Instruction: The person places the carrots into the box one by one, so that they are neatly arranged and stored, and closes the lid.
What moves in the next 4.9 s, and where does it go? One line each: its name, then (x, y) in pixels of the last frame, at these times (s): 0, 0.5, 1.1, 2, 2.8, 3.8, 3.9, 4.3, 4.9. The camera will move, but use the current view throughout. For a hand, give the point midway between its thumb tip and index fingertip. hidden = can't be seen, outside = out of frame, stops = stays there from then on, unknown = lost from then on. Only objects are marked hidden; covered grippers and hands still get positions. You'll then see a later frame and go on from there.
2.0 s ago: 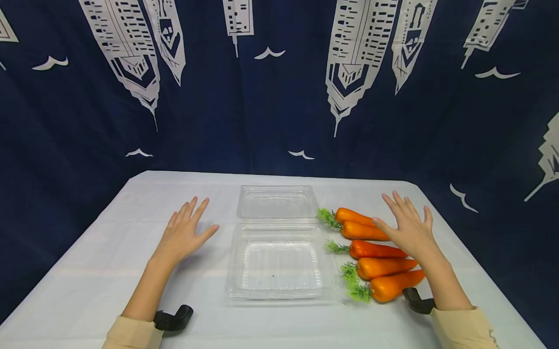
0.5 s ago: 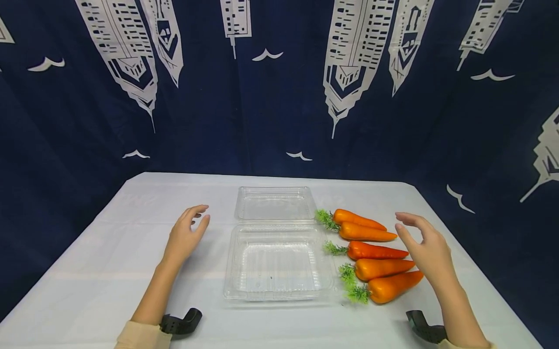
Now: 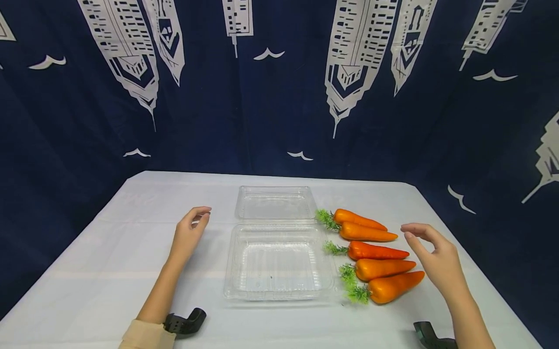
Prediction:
left hand: (215, 212) (222, 212) (227, 214) (237, 219) (245, 225) stops
right hand: (409, 230) (418, 240) (415, 252) (408, 260) (404, 268) (402, 289) (402, 292) (406, 295) (404, 289)

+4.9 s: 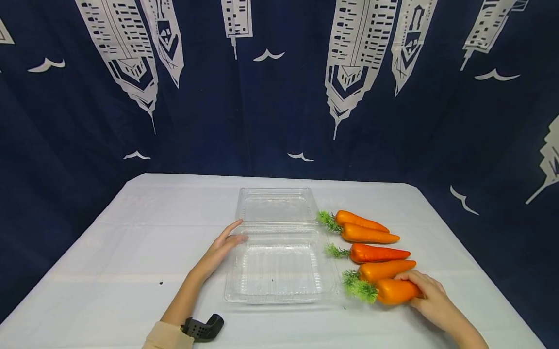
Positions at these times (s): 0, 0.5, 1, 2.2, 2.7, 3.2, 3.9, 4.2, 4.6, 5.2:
orange carrot with green leaves: (400, 292) (401, 285) (395, 281) (366, 271) (350, 258) (331, 248) (315, 235) (306, 234) (294, 239) (288, 239)
right hand: (408, 292) (407, 286) (402, 282) (375, 272) (362, 260) (345, 250) (329, 237) (319, 236) (307, 240) (301, 240)

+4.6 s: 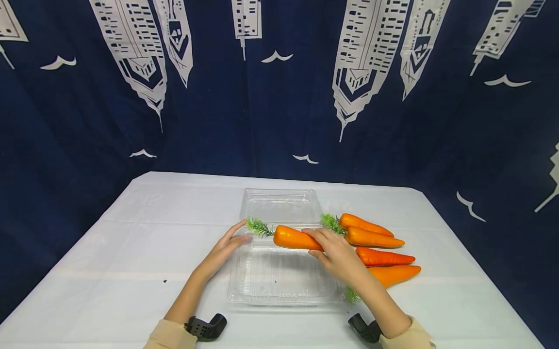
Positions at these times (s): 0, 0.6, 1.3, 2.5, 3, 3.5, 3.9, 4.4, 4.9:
orange carrot with green leaves: (299, 240) (293, 241) (287, 245) (285, 250) stops
right hand: (312, 241) (305, 241) (297, 245) (297, 251) stops

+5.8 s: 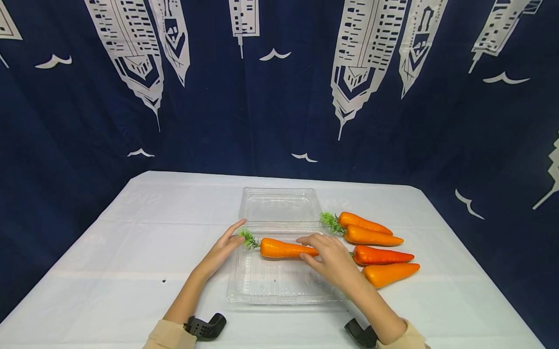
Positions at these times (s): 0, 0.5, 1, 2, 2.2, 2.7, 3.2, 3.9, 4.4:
right hand: (305, 249) (313, 254) (322, 253) (351, 254) (356, 253) (370, 252) (390, 249) (397, 255) (398, 260)

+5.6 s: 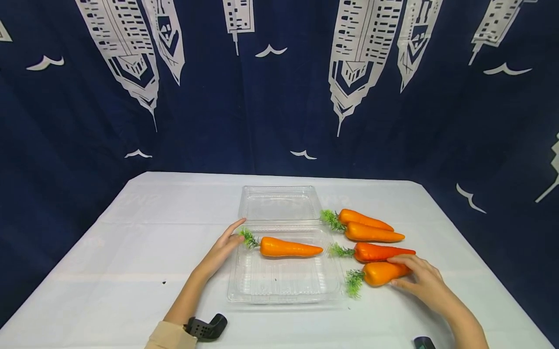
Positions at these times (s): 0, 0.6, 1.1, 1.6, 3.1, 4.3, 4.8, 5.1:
orange carrot with green leaves: (387, 272) (387, 275) (386, 276) (387, 276) (390, 272) (396, 262) (388, 262) (384, 261)

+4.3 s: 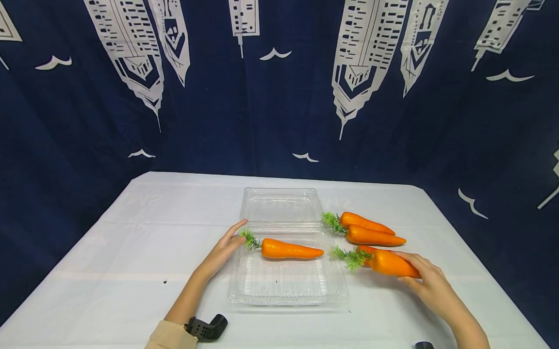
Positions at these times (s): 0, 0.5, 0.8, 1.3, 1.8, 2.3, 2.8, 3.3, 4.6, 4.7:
orange carrot with green leaves: (397, 266) (390, 265) (386, 264) (378, 263) (369, 260) (354, 259) (343, 257) (334, 253) (299, 253) (296, 255)
right hand: (401, 265) (392, 265) (390, 263) (383, 262) (375, 261) (362, 260) (351, 257) (343, 253) (307, 254) (305, 254)

